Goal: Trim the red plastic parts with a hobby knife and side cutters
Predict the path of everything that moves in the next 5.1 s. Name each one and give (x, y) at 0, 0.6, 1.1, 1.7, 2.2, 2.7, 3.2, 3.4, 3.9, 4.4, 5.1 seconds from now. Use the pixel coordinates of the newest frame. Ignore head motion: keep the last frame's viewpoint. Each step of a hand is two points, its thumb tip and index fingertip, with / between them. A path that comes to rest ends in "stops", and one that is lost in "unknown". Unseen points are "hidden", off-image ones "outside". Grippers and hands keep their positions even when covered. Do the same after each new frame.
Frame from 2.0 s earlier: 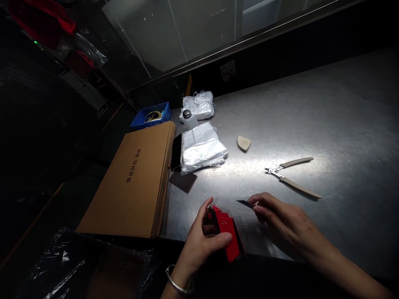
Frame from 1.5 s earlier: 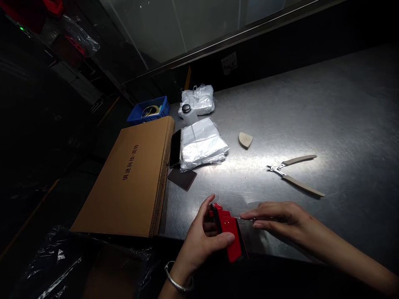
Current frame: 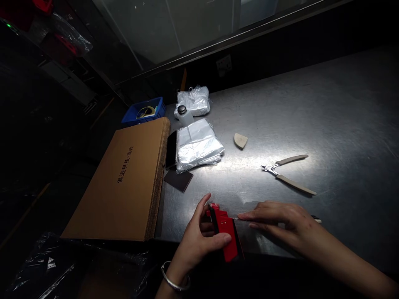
red and black plastic housing: (226, 233) (225, 233) (226, 234) (226, 231) (247, 235) (241, 226) (244, 236) (244, 235) (243, 239) (243, 239) (239, 228)
silver hobby knife: (277, 222) (285, 225) (280, 225) (286, 201) (291, 202) stops
left hand: (230, 237)/(210, 196) (231, 237)/(210, 196) (230, 237)/(210, 196) (230, 233)/(207, 195) (226, 228)/(201, 194) (234, 253)/(232, 247) (224, 231)/(237, 233) (226, 230)/(238, 235) (249, 233)/(233, 234) (248, 236)/(247, 233) (239, 240)/(240, 236)
right hand: (251, 223)/(238, 217) (256, 223)/(242, 216) (252, 224)/(239, 218) (265, 213)/(255, 193) (272, 245)/(246, 221) (240, 248)/(248, 193) (245, 246)/(253, 200) (245, 245)/(255, 199) (244, 248)/(253, 201) (247, 247)/(257, 206) (269, 175)/(266, 158)

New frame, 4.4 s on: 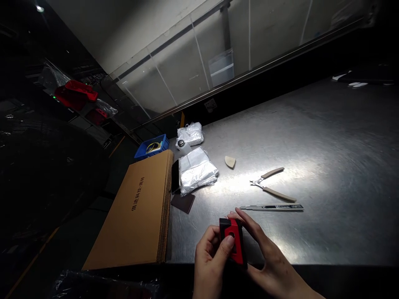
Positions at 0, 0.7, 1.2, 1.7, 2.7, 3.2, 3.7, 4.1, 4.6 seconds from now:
red and black plastic housing: (232, 241) (228, 233) (224, 234) (224, 231) (226, 233) (233, 236) (229, 233) (213, 227) (207, 227)
beige-handled side cutters: (269, 184) (269, 184) (270, 175) (269, 235) (268, 225) (269, 184) (275, 182) stops
left hand: (232, 235)/(235, 236) (228, 241)/(231, 240) (223, 239)/(227, 237) (224, 237)/(226, 232) (225, 241)/(228, 235) (241, 267)/(238, 264) unknown
right hand: (240, 251)/(237, 212) (255, 189)/(252, 174) (266, 178)/(266, 169) (265, 243)/(255, 219) (266, 229)/(259, 213) (262, 190)/(262, 177) (235, 224)/(235, 220) (263, 199)/(258, 191) (264, 210)/(262, 201)

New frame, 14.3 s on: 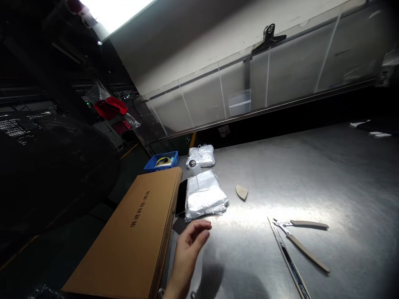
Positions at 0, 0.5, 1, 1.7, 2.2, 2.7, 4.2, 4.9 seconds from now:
red and black plastic housing: hidden hidden (250, 241) (250, 241) (250, 241) (250, 241) (239, 221) (226, 207)
left hand: (208, 229)/(212, 227) (214, 196)/(212, 197) (213, 193)/(211, 195) (211, 189)/(210, 193) (212, 199)/(214, 198) (210, 191)/(208, 194) (218, 188)/(218, 192) (226, 195)/(229, 202)

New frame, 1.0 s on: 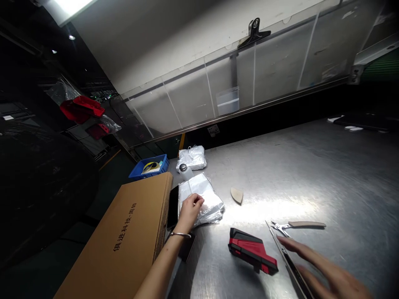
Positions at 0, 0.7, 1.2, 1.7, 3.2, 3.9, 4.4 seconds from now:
red and black plastic housing: (252, 252) (252, 252) (252, 252) (252, 252) (238, 233) (222, 215) (230, 237)
clear plastic bag: (201, 198) (199, 202) (201, 199) (200, 201) (203, 198) (203, 199) (213, 219)
left hand: (206, 200)/(204, 202) (204, 195)/(203, 200) (206, 206)/(208, 206) (203, 197)/(201, 201) (211, 194)/(212, 199) (222, 204)/(225, 212) (211, 209)/(217, 215)
right hand: (294, 261)/(279, 237) (207, 195)/(207, 191) (211, 191)/(212, 190) (209, 196)/(209, 191) (244, 234)/(236, 231) (225, 220)/(216, 209) (245, 258)/(232, 242)

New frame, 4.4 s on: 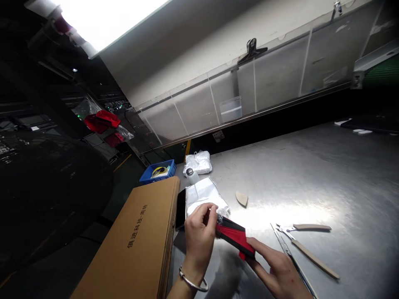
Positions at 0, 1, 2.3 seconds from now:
red and black plastic housing: (234, 237) outside (254, 259)
clear plastic bag: (218, 218) (241, 280) (245, 245)
left hand: (215, 208)/(221, 214) (239, 268)/(245, 276) (245, 283)/(232, 264)
right hand: (248, 256)/(237, 241) outside (271, 272)/(260, 254)

